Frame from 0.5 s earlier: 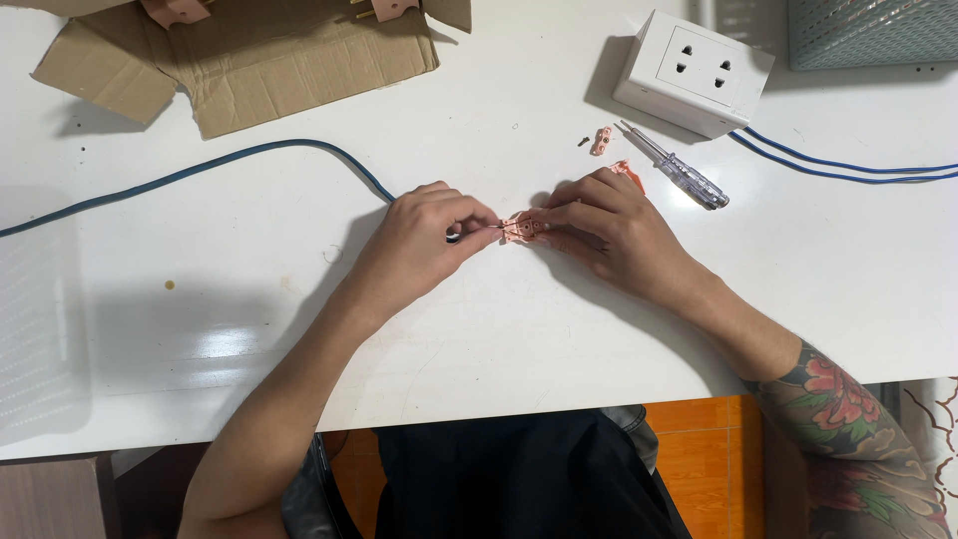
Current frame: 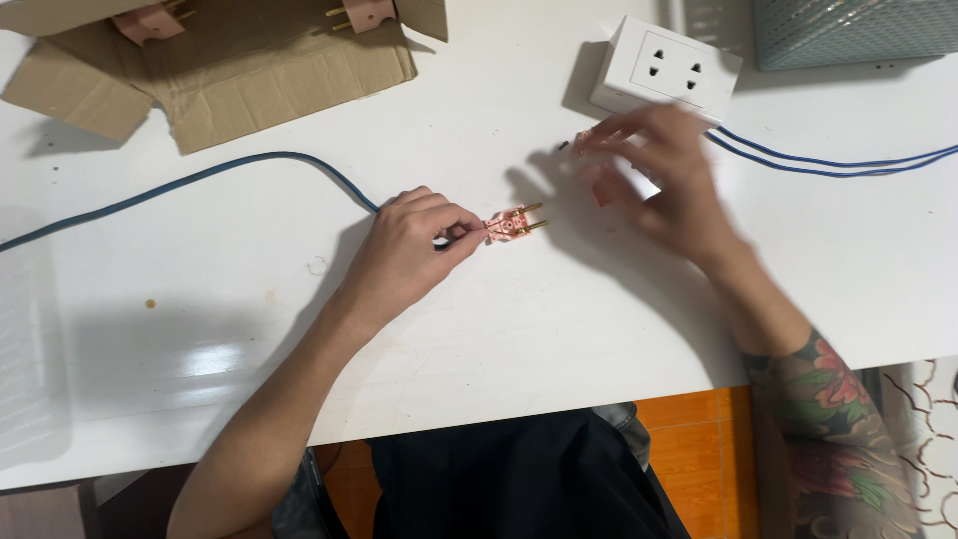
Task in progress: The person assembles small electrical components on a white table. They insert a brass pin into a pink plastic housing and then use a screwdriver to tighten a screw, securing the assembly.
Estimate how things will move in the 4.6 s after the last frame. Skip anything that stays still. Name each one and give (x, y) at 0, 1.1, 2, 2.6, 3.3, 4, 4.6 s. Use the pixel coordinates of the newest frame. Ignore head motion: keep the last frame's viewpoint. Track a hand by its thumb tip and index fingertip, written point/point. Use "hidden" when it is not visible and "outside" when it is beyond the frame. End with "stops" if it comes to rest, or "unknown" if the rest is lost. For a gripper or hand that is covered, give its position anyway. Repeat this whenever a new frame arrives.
small pink cable clamp: (581, 145) (583, 142) (494, 232) (489, 233) (489, 233) (484, 236) hidden
left hand: (481, 235)/(478, 230) (477, 230)/(475, 237) (474, 235)/(475, 231) (474, 235)/(474, 233) (480, 237)/(472, 238) (511, 254)/(509, 205) (523, 237)/(519, 221)
right hand: (580, 168)/(574, 151) (582, 147)/(594, 130) (515, 243)/(515, 210) (510, 242)/(509, 213) (519, 243)/(514, 215) (527, 244)/(524, 203) (596, 145)/(588, 134)

